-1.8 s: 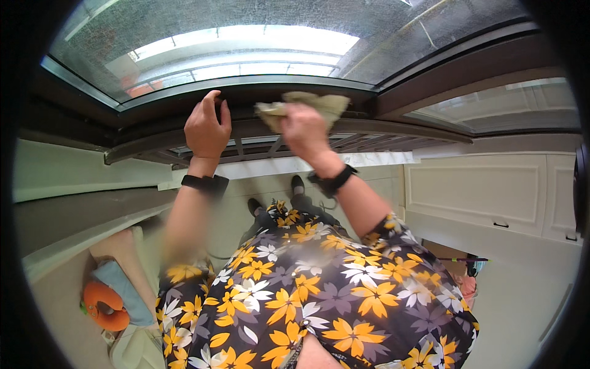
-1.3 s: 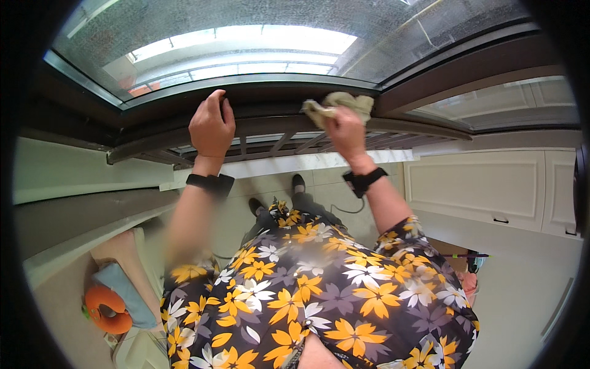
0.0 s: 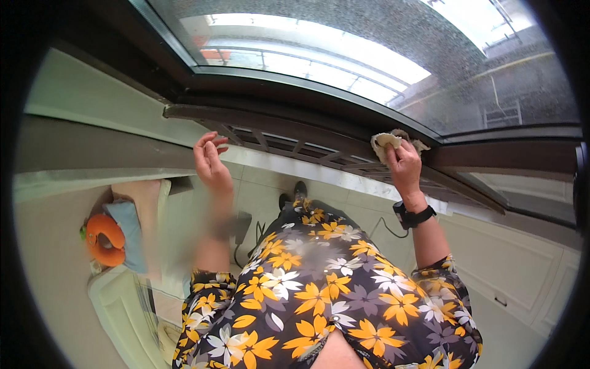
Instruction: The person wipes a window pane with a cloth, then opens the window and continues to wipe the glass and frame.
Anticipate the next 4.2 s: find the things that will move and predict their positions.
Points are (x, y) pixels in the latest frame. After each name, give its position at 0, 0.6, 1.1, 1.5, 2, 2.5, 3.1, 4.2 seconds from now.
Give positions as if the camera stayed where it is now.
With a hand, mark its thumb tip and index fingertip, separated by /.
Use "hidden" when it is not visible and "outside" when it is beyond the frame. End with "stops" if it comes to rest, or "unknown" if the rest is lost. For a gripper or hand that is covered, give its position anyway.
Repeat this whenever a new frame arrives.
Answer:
beige cleaning cloth: (395, 143) (237, 98) (254, 89) (255, 96) (308, 120) (285, 111) (419, 171) (474, 159)
left hand: (207, 143)/(213, 133) (204, 159)/(210, 154) (205, 148)/(208, 143) (214, 139)/(216, 134) (224, 134)/(225, 130) (238, 118)/(237, 111) (281, 116)/(280, 105) (285, 112)/(282, 108)
right hand: (388, 144)/(389, 145) (229, 110)/(237, 114) (245, 104)/(249, 102) (250, 117)/(242, 109) (305, 143)/(294, 128) (266, 143)/(261, 127) (402, 179)/(407, 172) (457, 148)/(478, 155)

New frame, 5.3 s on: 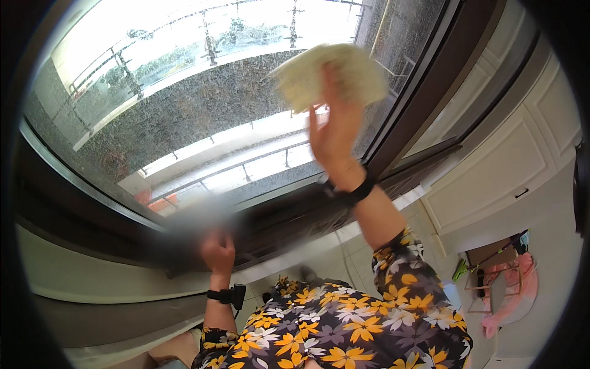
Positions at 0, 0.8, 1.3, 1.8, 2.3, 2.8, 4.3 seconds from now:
beige cleaning cloth: (332, 77) (239, 130) (193, 74) (95, 98) (167, 180) (165, 173) (144, 135)
left hand: (224, 229)/(221, 228) (231, 226)/(226, 222) (206, 228)/(197, 224) (197, 241)/(178, 234) (196, 250)/(178, 243) (196, 255)/(180, 250) (197, 257)/(188, 249)
right hand: (305, 106)/(318, 68) (230, 163)/(223, 136) (185, 113)/(178, 66) (105, 144)/(75, 113) (177, 207)/(165, 197) (175, 200)/(162, 188) (160, 177)/(144, 152)

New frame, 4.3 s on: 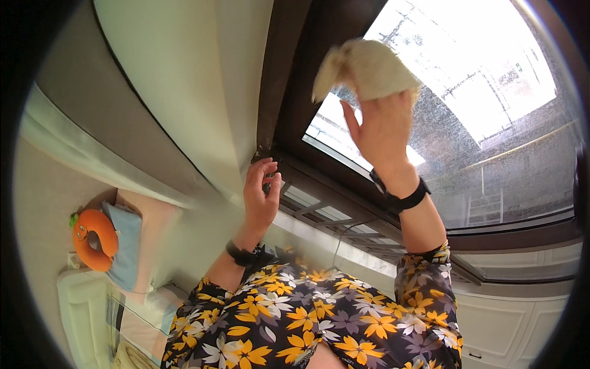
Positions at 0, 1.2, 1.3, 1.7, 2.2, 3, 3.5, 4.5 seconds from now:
beige cleaning cloth: (366, 71) (340, 124) (342, 119) (387, 52) (422, 54) (403, 102) (446, 92) (388, 156)
left hand: (276, 175)/(275, 163) (291, 171)/(288, 159) (289, 171)/(290, 160) (295, 173)/(294, 161) (304, 171)/(303, 160) (302, 175)/(301, 163) (298, 174)/(299, 164) (315, 171)/(317, 159)
right hand: (342, 103)/(353, 78) (332, 149)/(337, 135) (336, 145)/(341, 133) (358, 86)/(372, 56) (388, 85)/(402, 57) (376, 127)/(385, 102) (409, 113)/(425, 90) (380, 169)/(385, 149)

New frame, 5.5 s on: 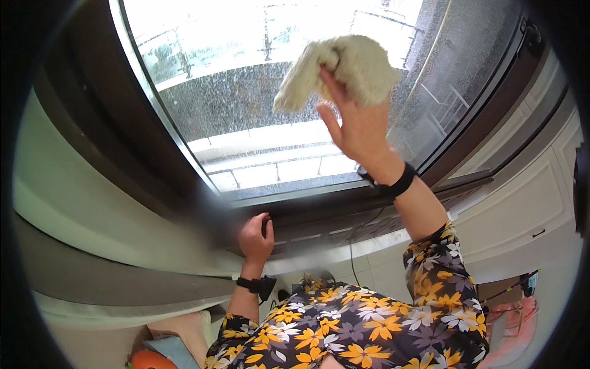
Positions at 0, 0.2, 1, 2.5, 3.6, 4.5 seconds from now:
beige cleaning cloth: (339, 71) (328, 143) (339, 129) (401, 96) (432, 91) (415, 142)
right hand: (317, 108)/(311, 71) (317, 163)/(309, 140) (336, 146)/(326, 128) (375, 117)/(380, 92) (407, 107)/(414, 87) (389, 150)/(405, 133)

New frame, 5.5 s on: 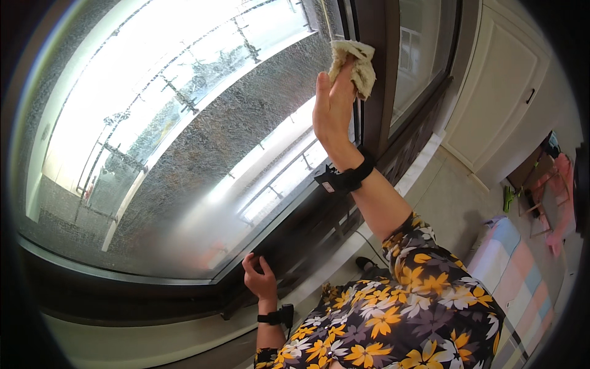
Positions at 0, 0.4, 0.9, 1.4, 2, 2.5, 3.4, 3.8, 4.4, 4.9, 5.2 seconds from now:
beige cleaning cloth: (353, 65) (360, 127) (355, 117) (292, 130) (273, 153) (293, 153) (304, 158) (264, 195) (257, 208) (305, 156) (236, 224)
left hand: (260, 258)/(252, 254) (260, 257)/(252, 253) (261, 258)/(251, 254) (260, 258)/(250, 254) (263, 256)/(253, 251) (267, 253)/(257, 248) (270, 251)/(261, 246) (272, 249)/(263, 244) (276, 246)/(269, 242) (278, 242)/(273, 238) (283, 244)/(278, 242)
right hand: (323, 74)/(349, 60) (341, 132)/(350, 121) (334, 126)/(336, 112) (267, 158)/(276, 138) (253, 184)/(261, 158) (266, 179)/(274, 169) (284, 183)/(288, 170) (256, 218)/(260, 203) (253, 232)/(244, 216) (283, 186)/(286, 177) (244, 248)/(229, 236)

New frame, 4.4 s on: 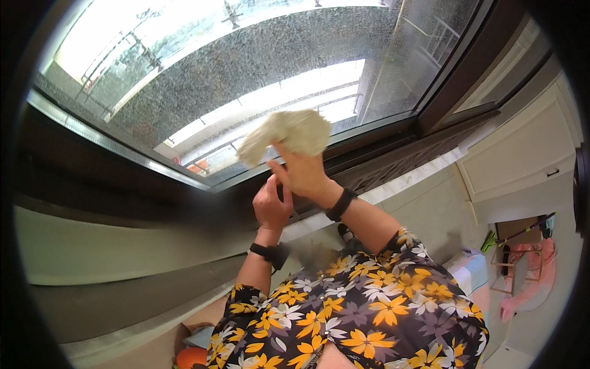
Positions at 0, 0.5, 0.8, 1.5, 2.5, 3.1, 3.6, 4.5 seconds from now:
beige cleaning cloth: (288, 135) (363, 103) (256, 144) (222, 146) (246, 170) (251, 168) (271, 162) (263, 163)
left hand: (285, 182)/(280, 176) (289, 179)/(285, 173) (293, 183)/(288, 179) (253, 187)/(249, 181) (229, 195)/(241, 193) stops
right hand: (272, 159)/(270, 137) (326, 123)/(331, 115) (254, 173)/(243, 155) (225, 176)/(213, 156) (268, 185)/(252, 177) (266, 185)/(254, 179) (288, 176)/(269, 172) (279, 180)/(261, 169)

